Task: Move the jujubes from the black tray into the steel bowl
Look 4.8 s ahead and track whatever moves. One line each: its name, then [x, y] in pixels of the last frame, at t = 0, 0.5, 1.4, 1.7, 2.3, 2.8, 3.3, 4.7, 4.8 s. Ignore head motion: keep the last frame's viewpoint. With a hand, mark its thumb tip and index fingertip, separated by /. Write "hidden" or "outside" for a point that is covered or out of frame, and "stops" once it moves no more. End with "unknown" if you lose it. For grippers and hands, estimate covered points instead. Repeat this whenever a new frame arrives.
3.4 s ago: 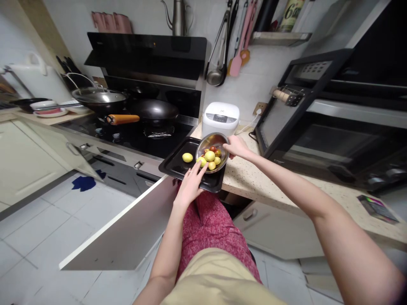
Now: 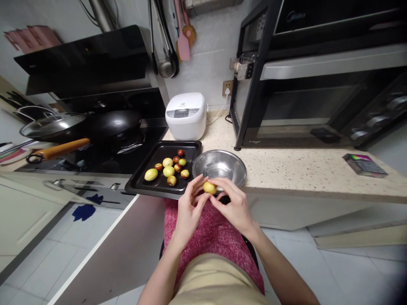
yellow jujube: [209, 188] [223, 169] stops
yellow-brown jujube: [172, 180] [172, 180] [174, 180] [188, 180] [222, 176] stops
red and yellow jujube: [185, 174] [185, 174] [185, 174] [185, 174] [185, 174] [185, 174] [185, 174] [213, 163] [213, 165]
left hand: [208, 194]/[203, 177] [204, 194]/[210, 183] [175, 184]/[174, 177] [191, 186]/[189, 178] [212, 194]/[215, 190] [212, 194]/[218, 190] [210, 193]/[215, 186] [214, 168]/[217, 163] [214, 171]/[217, 165]
right hand: [213, 192]/[208, 181] [225, 172]/[219, 167] [222, 173]/[217, 171] [210, 186]/[205, 179] [222, 181]/[218, 173] [227, 179]/[221, 175] [227, 178]/[222, 175] [228, 196]/[223, 192] [229, 195]/[223, 191]

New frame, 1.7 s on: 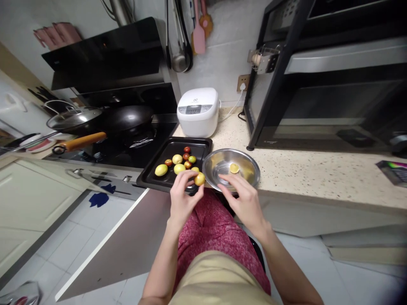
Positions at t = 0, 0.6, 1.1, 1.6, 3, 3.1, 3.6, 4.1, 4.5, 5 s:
yellow-brown jujube: [200, 179] [234, 176] stops
red and yellow jujube: [195, 169] [195, 169] [195, 169] [195, 169] [224, 163] [224, 164] [223, 167] stops
brown mottled jujube: [188, 164] [188, 164] [188, 164] [188, 164] [188, 164] [188, 164] [188, 164] [187, 165] [187, 165] [206, 165]
left hand: [202, 184]/[200, 176] [223, 194]/[227, 190] [223, 194]/[229, 190] [221, 193]/[226, 187] [225, 167]/[228, 163] [225, 170]/[228, 165] [224, 172]/[226, 165] [207, 159]/[212, 156] [187, 171]/[192, 165] [208, 169]/[209, 164]
right hand: [221, 186]/[216, 178] [234, 181]/[230, 173] [239, 179]/[232, 175] [239, 178]/[234, 175] [240, 197]/[235, 193] [241, 197]/[235, 192] [239, 197]/[234, 192] stops

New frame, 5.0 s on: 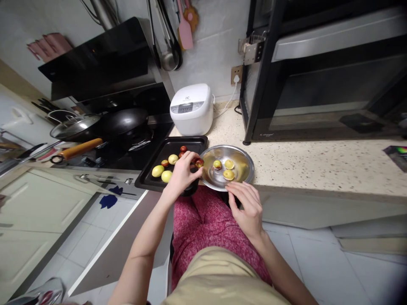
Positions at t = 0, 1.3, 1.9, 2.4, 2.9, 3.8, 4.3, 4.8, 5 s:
brown mottled jujube: [199, 164] [213, 171] stops
green jujube: [187, 158] [187, 158] [187, 162] [208, 177] [224, 178] [223, 174] [219, 178] stops
left hand: [201, 167]/[202, 162] [183, 170]/[184, 162] [186, 168]/[189, 160] [209, 182]/[209, 175] [220, 191]/[223, 181] [219, 192]/[222, 189] [191, 168]/[195, 165] [185, 159]/[184, 154] [186, 161]/[187, 156]
right hand: [232, 194]/[224, 189] [231, 194]/[225, 190] [229, 193]/[224, 190] [223, 191]/[218, 185] [224, 182]/[223, 176] [227, 174]/[222, 172] [239, 183]/[234, 182] [246, 184]/[242, 182] [245, 185]/[241, 183]

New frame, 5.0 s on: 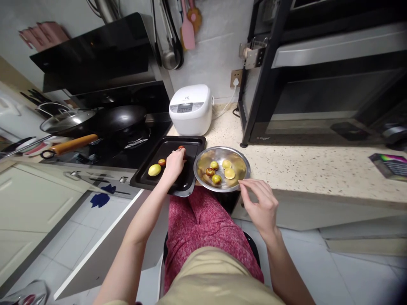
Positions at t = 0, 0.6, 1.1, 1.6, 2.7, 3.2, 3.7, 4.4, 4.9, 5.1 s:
red-brown mottled jujube: [182, 156] [207, 169] [226, 176] stops
red-orange jujube: [162, 162] [162, 162] [162, 162] [162, 162] [162, 161] [174, 154] [219, 170] stops
left hand: [183, 161]/[185, 156] [209, 173]/[211, 166] [222, 191]/[222, 178] [220, 193]/[222, 186] [164, 165]/[167, 159] [180, 156]/[178, 150] [221, 176]/[224, 169] [210, 161]/[212, 157] [183, 151]/[185, 147] [184, 152]/[185, 149]
right hand: [242, 186]/[238, 184] [231, 184]/[227, 179] [225, 180]/[224, 174] [228, 177]/[224, 177] [232, 182]/[229, 182] [234, 181]/[230, 181] [240, 182]/[236, 182] stops

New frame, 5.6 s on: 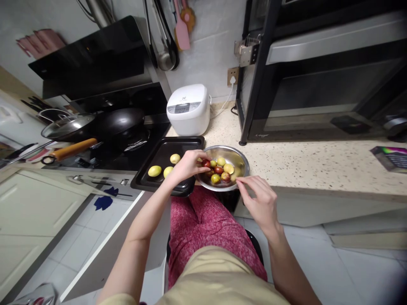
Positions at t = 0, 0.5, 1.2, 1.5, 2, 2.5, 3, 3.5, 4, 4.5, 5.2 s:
dark red jujube: [206, 164] [209, 172] stops
large pale yellow fruit: [168, 172] [168, 172] [168, 172] [168, 172] [169, 174] [171, 174] [205, 186] [221, 159] stops
round pale yellow fruit: [175, 158] [175, 158] [175, 158] [175, 158] [175, 158] [175, 158] [175, 158] [175, 158] [175, 158] [165, 164] [201, 166]
left hand: [211, 169]/[212, 164] [210, 180]/[214, 172] [207, 175]/[211, 173] [208, 172]/[211, 169] [174, 176]/[173, 167] [174, 180]/[171, 169] [207, 194]/[206, 180] [195, 187]/[194, 175] [184, 183]/[184, 173] [176, 168]/[173, 155] [211, 170]/[209, 160]
right hand: [239, 183]/[235, 183] [239, 182]/[235, 183] [237, 183]/[233, 182] [238, 183]/[234, 183] [234, 185]/[231, 185] [231, 187]/[228, 186] [207, 194]/[206, 177] [218, 164]/[219, 153] [216, 160]/[215, 150] [221, 169]/[218, 161] [229, 182]/[222, 179]

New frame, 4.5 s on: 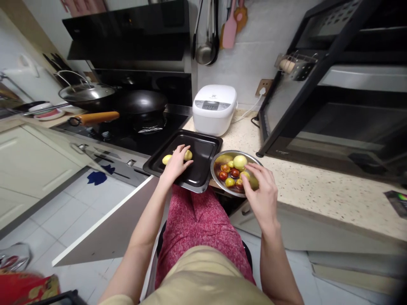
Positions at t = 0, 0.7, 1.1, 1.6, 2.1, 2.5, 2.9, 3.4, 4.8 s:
round pale yellow fruit: [188, 155] [226, 166] [231, 167] stops
oval yellow fruit: [167, 159] [167, 159] [167, 159] [167, 159] [171, 159] [190, 161] [240, 188] [247, 173] [245, 174]
left hand: [191, 162]/[191, 148] [232, 173]/[231, 162] [236, 175]/[235, 163] [234, 175]/[234, 159] [176, 163]/[176, 153] [195, 166]/[194, 155] [236, 195]/[245, 181] [232, 195]/[233, 176] [221, 191]/[222, 174]
right hand: [244, 175]/[243, 166] [249, 190]/[243, 184] [249, 190]/[243, 185] [249, 190]/[243, 186] [246, 190]/[241, 186] [243, 189]/[239, 185] [235, 193]/[242, 182] [244, 175]/[249, 169] [265, 196]/[262, 188]

